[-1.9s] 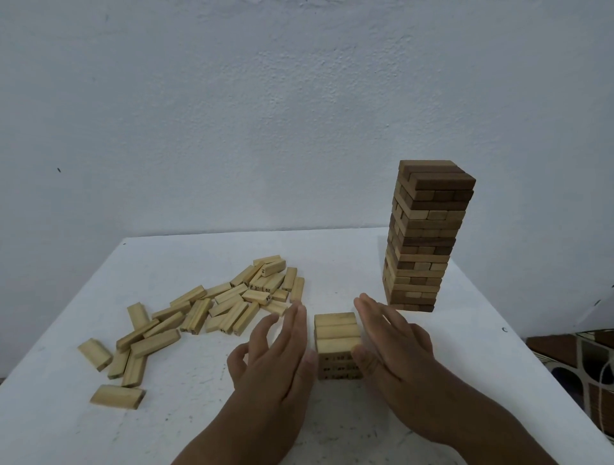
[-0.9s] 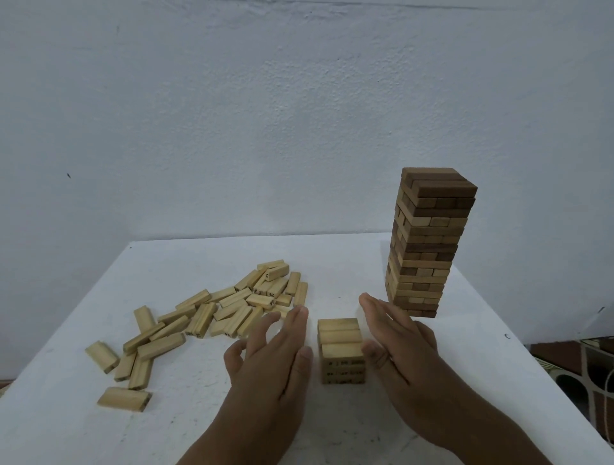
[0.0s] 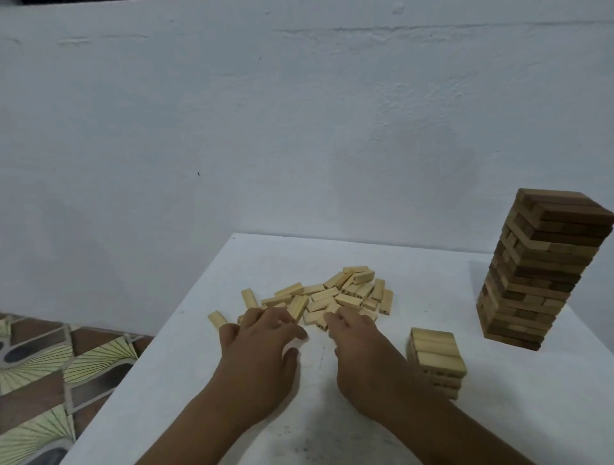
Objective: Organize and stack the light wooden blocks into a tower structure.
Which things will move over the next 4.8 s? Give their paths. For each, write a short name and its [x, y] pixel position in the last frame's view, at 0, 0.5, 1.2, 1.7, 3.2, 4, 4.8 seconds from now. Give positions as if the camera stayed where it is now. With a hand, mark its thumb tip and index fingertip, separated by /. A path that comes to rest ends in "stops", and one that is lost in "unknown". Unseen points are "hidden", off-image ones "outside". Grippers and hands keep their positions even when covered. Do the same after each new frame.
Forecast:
row of three light wooden blocks: hidden hidden [346, 351] [343, 351] [338, 357] [445, 332] [444, 345]
left hand: [293, 342]/[310, 327] [332, 332]/[331, 310] [300, 344]/[327, 345] [324, 353]/[340, 344] [341, 385]/[335, 352] [447, 358]/[434, 297] [447, 365]/[439, 302]
right hand: [342, 342]/[322, 307] [340, 348]/[340, 349] [346, 377]/[335, 358] [346, 383]/[335, 368] [340, 371]/[332, 329] [441, 353]/[448, 295] [442, 365]/[447, 309]

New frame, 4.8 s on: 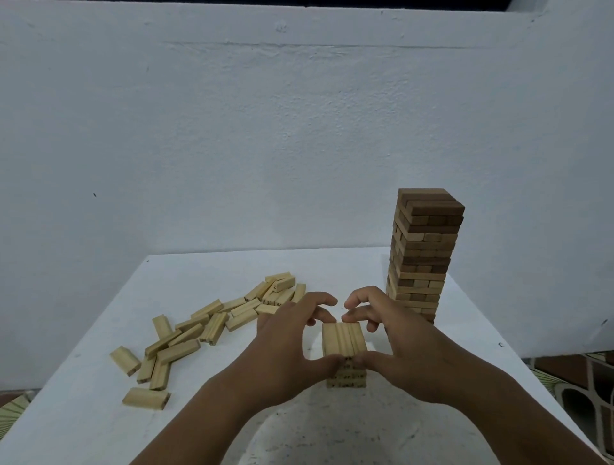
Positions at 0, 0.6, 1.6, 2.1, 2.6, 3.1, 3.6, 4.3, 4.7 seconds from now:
pile of light wooden blocks: [216, 322] [216, 322] [213, 320] [193, 336] [196, 366] [208, 359] stops
left hand: [350, 358]/[338, 300] [308, 345]/[300, 287] [187, 331]/[195, 317] [177, 329]/[189, 317] [161, 324]/[173, 306] [191, 311]/[196, 319] [193, 312]/[205, 289] [276, 401]/[288, 398] [207, 435]/[236, 414]
right hand: [345, 359]/[344, 306] [327, 343]/[323, 296] [252, 281]/[268, 266] [241, 313]/[246, 300] [249, 314]/[242, 305] [282, 299]/[272, 300] [268, 363]/[240, 346] [293, 432]/[287, 415] [284, 438]/[280, 428]

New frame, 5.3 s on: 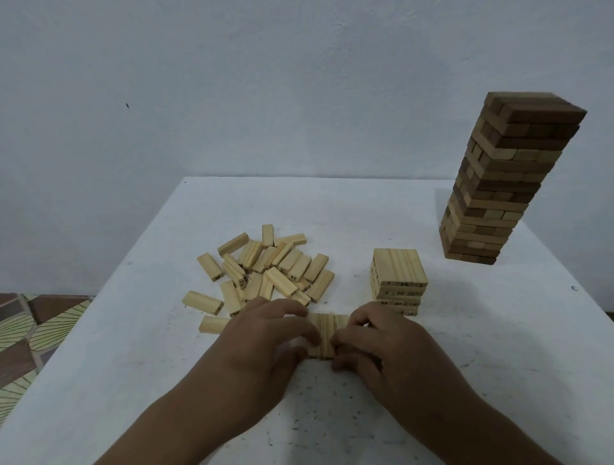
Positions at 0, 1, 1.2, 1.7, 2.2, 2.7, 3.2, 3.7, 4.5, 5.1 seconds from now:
row of three light wooden blocks: [327, 336] [324, 337] [324, 337] [322, 339] [322, 339] [319, 345] [341, 293] [409, 245] [407, 256] [406, 258]
left hand: [309, 347]/[324, 345] [305, 353]/[320, 326] [303, 355]/[321, 333] [297, 342]/[313, 344] [303, 360]/[307, 353] [304, 378]/[307, 355] [324, 326]/[308, 284] [411, 269]/[386, 228] [402, 284]/[377, 217] [391, 278]/[377, 229]
right hand: [338, 351]/[331, 349] [334, 360]/[330, 351] [332, 355]/[330, 350] [323, 360]/[331, 355] [305, 376]/[317, 337] [325, 381]/[324, 338] [351, 340]/[370, 272] [423, 276]/[437, 212] [422, 273]/[441, 215] [432, 279]/[428, 231]

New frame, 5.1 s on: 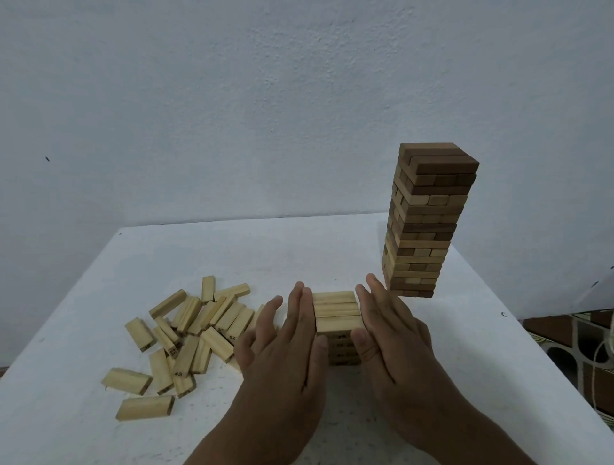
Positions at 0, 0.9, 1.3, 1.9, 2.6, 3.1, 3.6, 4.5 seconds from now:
row of three light wooden blocks: hidden hidden hidden [243, 373] [250, 378] [248, 392] [244, 392] [325, 299]
left hand: [316, 342]/[305, 284] [299, 329]/[299, 273] [230, 308]/[258, 308] [206, 401]/[216, 376] [203, 416]/[216, 399] [221, 452]/[225, 408] [228, 439]/[225, 400] [324, 332]/[316, 286]
right hand: [360, 335]/[357, 281] [365, 329]/[363, 273] [296, 327]/[280, 301] [227, 402]/[247, 397] [229, 421]/[236, 405] [233, 445]/[219, 383] [228, 429]/[220, 384] [324, 328]/[323, 278]

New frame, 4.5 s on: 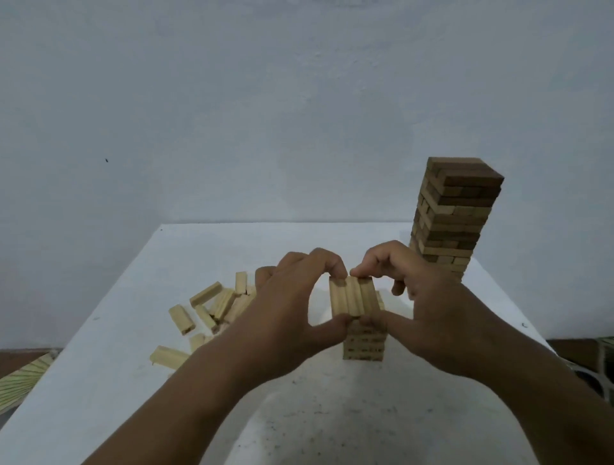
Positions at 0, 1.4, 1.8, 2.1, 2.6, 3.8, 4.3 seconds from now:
row of three light wooden blocks: [353, 297] [363, 305] [371, 303] stops
left hand: [356, 323]/[350, 282] [366, 326]/[353, 258] [263, 318]/[276, 290] [228, 347]/[248, 331] [245, 372]/[240, 365] [261, 385]/[263, 361] [262, 388]/[263, 360]
right hand: [355, 320]/[357, 274] [364, 327]/[368, 269] [286, 326]/[275, 301] [263, 335]/[247, 303] [271, 364]/[266, 368] [267, 387]/[271, 387] [270, 382]/[266, 384]

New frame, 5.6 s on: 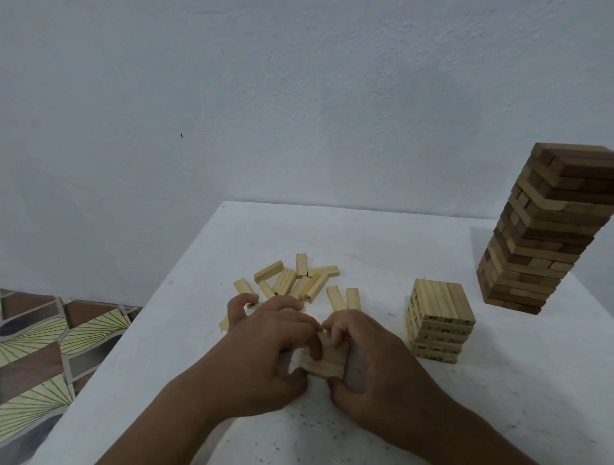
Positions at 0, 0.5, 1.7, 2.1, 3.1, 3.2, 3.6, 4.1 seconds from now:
row of three light wooden blocks: [325, 356] [332, 329] [449, 293] stops
left hand: [306, 371]/[320, 354] [319, 354]/[309, 312] [474, 312]/[425, 256] [476, 312]/[426, 246] [295, 333]/[302, 317] [296, 335]/[305, 326] [332, 355]/[341, 347] [342, 381]/[330, 361]
right hand: [327, 381]/[333, 348] [335, 354]/[348, 319] [463, 314]/[482, 267] [464, 319]/[490, 265] [335, 311]/[321, 283] [337, 315]/[320, 288] [356, 358]/[330, 343] [352, 369]/[339, 344]

